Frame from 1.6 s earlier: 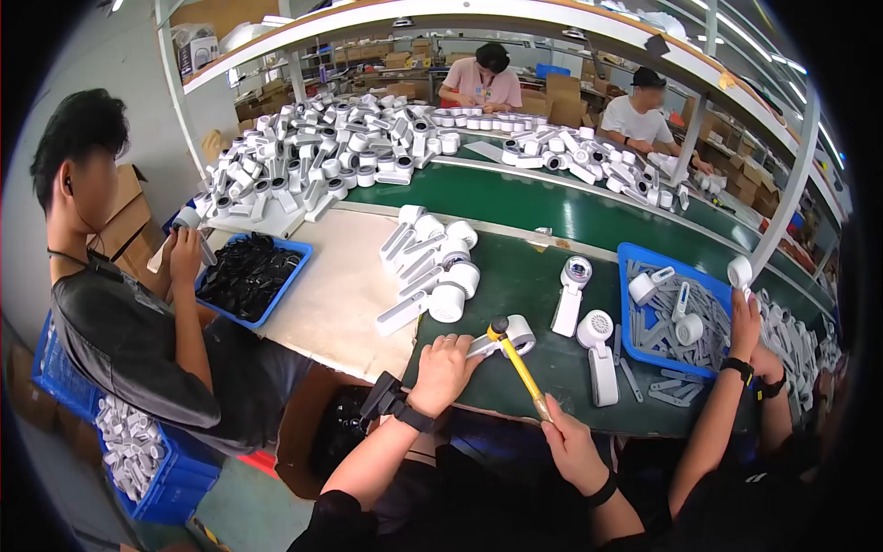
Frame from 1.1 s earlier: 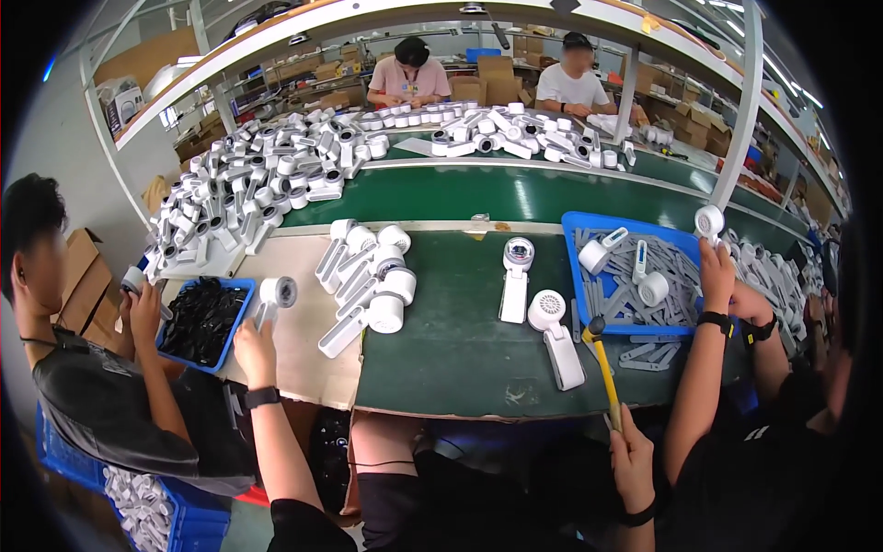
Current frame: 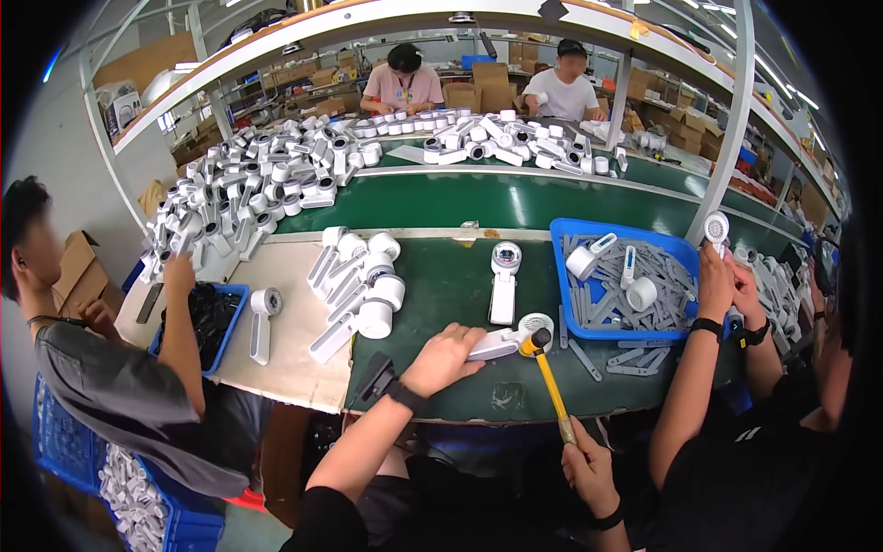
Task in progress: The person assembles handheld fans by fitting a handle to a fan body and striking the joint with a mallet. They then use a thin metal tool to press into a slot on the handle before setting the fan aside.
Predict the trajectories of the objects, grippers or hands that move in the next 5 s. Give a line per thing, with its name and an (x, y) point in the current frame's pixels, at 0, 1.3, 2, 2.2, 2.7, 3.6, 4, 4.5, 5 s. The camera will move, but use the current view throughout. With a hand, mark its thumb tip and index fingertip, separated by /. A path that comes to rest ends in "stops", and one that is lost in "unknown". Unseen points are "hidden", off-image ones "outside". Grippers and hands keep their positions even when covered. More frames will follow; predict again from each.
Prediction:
yellow-handled mallet: (550, 382) (463, 384) (452, 378) (452, 378) (481, 378) (496, 378) (497, 375) (471, 384) (439, 384)
white handheld fan: (508, 339) (450, 363) (450, 365) (450, 364) (451, 363) (451, 363) (441, 366) (407, 364) (414, 358)
left hand: (478, 363)/(483, 335) (428, 383)/(417, 367) (428, 388)/(412, 376) (426, 388)/(414, 374) (426, 390)/(415, 376) (424, 389)/(413, 377) (417, 382)/(410, 369) (399, 385)/(381, 371) (409, 381)/(397, 374)
right hand: (568, 448)/(570, 417) (513, 441)/(506, 408) (502, 447)/(495, 408) (497, 450)/(489, 414) (521, 447)/(517, 413) (531, 441)/(526, 406) (534, 437)/(527, 402) (514, 445)/(506, 410) (493, 439)/(484, 402)

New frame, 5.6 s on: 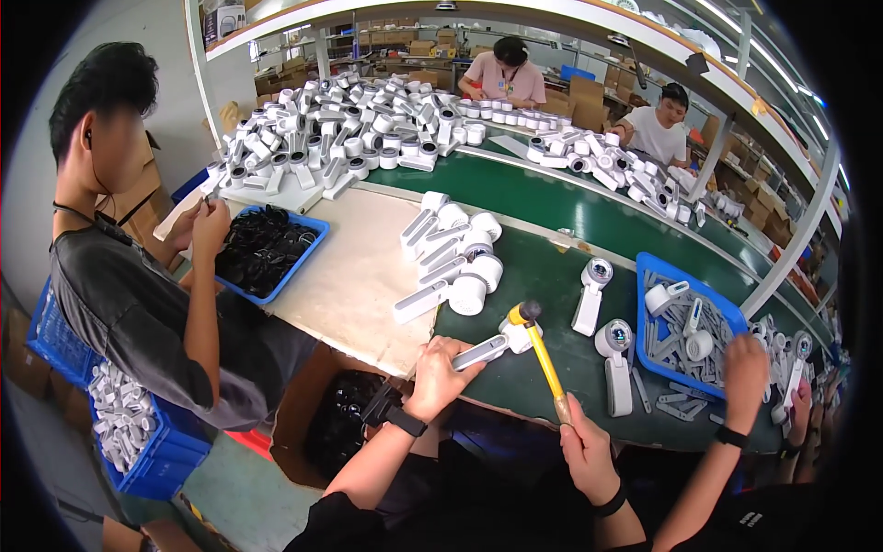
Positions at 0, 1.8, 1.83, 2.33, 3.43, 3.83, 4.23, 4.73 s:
yellow-handled mallet: (545, 359) (607, 375) (618, 379) (616, 416) (557, 382) (536, 383) (534, 383) (526, 373)
white handheld fan: (497, 345) (455, 303) (434, 288) (344, 274) stops
white handheld fan: (617, 364) (617, 364) (617, 364) (617, 364) (534, 346) (530, 351) (526, 350) (521, 352)
left hand: (481, 365)/(471, 353) (432, 328)/(427, 301) (418, 319)/(413, 290) (410, 305)/(401, 276) (498, 366)/(490, 349) (498, 369)/(488, 352) (492, 368)/(485, 350) (486, 373)/(475, 359)
right hand: (560, 433)/(565, 399) (605, 443)/(617, 411) (612, 445)/(626, 414) (611, 471)/(626, 441) (575, 451)/(584, 413) (562, 453)/(567, 416) (561, 448)/(565, 415) (552, 450)/(554, 410)

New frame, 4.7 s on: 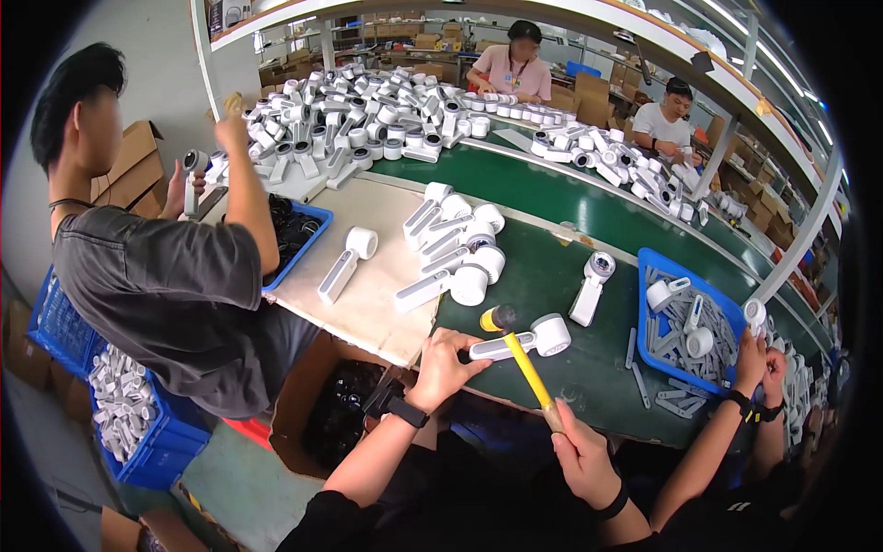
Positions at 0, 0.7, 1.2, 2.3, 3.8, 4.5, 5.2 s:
yellow-handled mallet: (526, 364) (533, 369) (566, 359) (538, 352) (535, 364) (631, 412) (587, 392)
white handheld fan: (521, 342) (522, 343) (526, 344) (483, 337) (465, 319) (367, 261) (367, 261)
white handheld fan: hidden hidden hidden hidden (616, 345) (616, 345) (555, 340)
left hand: (486, 364)/(476, 350) (484, 365)/(477, 347) (484, 361)/(479, 343) (465, 359)/(454, 349) (437, 342)/(428, 324) (451, 299)/(442, 275) (526, 357)/(520, 344)
right hand: (551, 442)/(554, 402) (557, 439)/(559, 405) (575, 431)/(585, 398) (551, 428)/(558, 390) (556, 431)/(559, 400) (625, 463)/(640, 440) (589, 457)/(600, 428)

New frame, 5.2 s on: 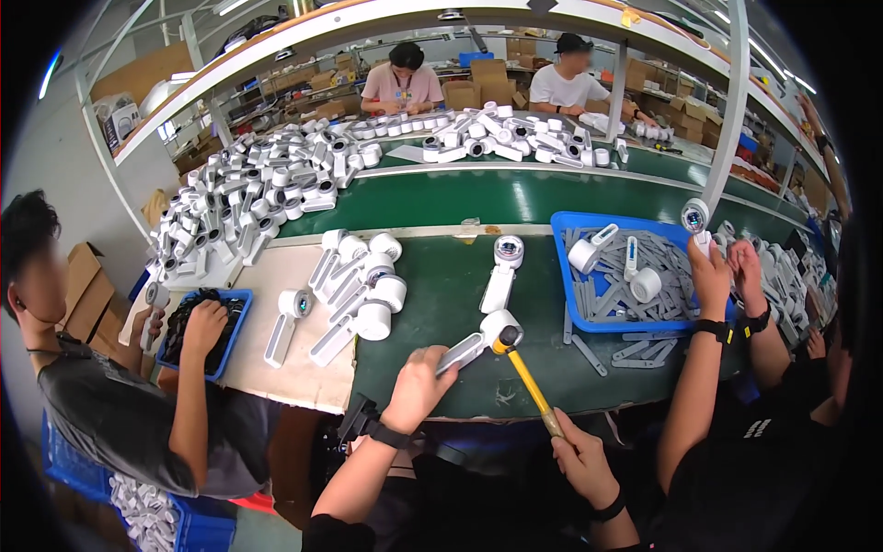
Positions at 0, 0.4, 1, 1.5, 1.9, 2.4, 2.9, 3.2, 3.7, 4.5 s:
yellow-handled mallet: (528, 382) (479, 381) (482, 375) (454, 398) (487, 375) (503, 368) (449, 379) (442, 384) (421, 412) (495, 366)
white handheld fan: (476, 344) (468, 346) (461, 349) (465, 350) (464, 346) (439, 361) (413, 366) (414, 364) (418, 362) (303, 324)
left hand: (456, 368)/(446, 357) (446, 371)/(437, 359) (435, 383)/(423, 367) (435, 383)/(421, 374) (437, 380)/(427, 368) (418, 383)/(413, 365) (392, 390)/(378, 378) (396, 393)/(384, 379) (397, 392)/(383, 381) (289, 354)/(279, 349)
right hand: (554, 446)/(557, 413) (523, 437)/(518, 403) (527, 437)/(521, 401) (508, 445)/(498, 409) (530, 428)/(524, 398) (540, 435)/(532, 399) (496, 442)/(489, 403) (487, 446)/(479, 411) (476, 457)/(463, 424) (528, 434)/(524, 397)

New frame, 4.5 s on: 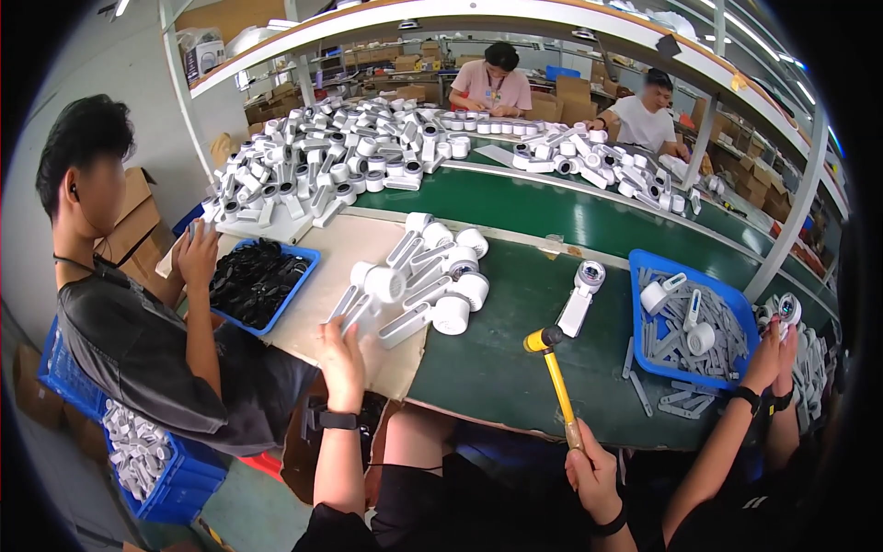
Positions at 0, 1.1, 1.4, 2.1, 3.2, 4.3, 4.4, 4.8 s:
yellow-handled mallet: (559, 384) (579, 389) (551, 385) (528, 380) (555, 386) (498, 384) (498, 385) (471, 406)
white handheld fan: (581, 297) (540, 348) (526, 358) (525, 354) (494, 361) (472, 357) stops
left hand: (351, 329)/(341, 321) (512, 366)/(507, 352) (498, 377)/(491, 363) (497, 379)/(490, 361) (454, 360)/(474, 358) (449, 386)/(436, 371) (449, 386)/(436, 372) (449, 389)/(432, 379)
right hand: (574, 455)/(578, 419) (588, 459)/(591, 424) (571, 454)/(577, 418) (556, 452)/(560, 414) (573, 456)/(573, 420) (537, 450)/(535, 414) (537, 450)/(536, 413) (516, 459)/(510, 425)

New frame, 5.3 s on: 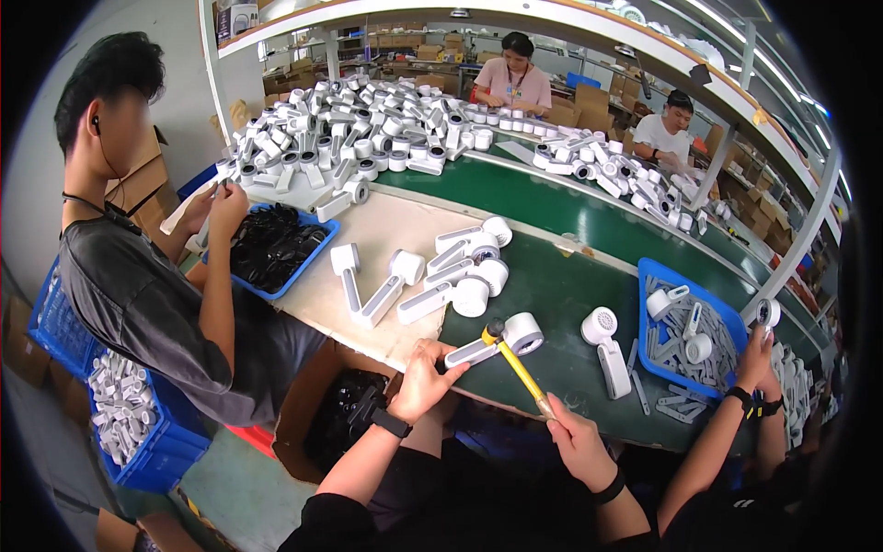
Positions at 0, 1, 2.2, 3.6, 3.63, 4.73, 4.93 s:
yellow-handled mallet: (520, 368) (629, 395) (568, 369) (612, 350) (611, 349) (555, 320) (555, 320)
white handheld fan: (495, 344) (408, 228) (418, 228) stops
white handheld fan: (607, 351) (607, 351) (559, 343) (538, 344) (537, 344) (525, 352) (526, 354)
left hand: (465, 365)/(454, 354) (395, 235)/(389, 223) (527, 361)/(519, 347) (505, 373)/(493, 360) (504, 374)/(492, 360) (495, 366)/(488, 354) (493, 366)/(488, 354)
right hand: (551, 427)/(552, 394) (631, 445)/(642, 422) (591, 436)/(598, 399) (610, 408)/(622, 379) (613, 404)/(626, 376) (503, 363)/(499, 354) (504, 365)/(500, 355)

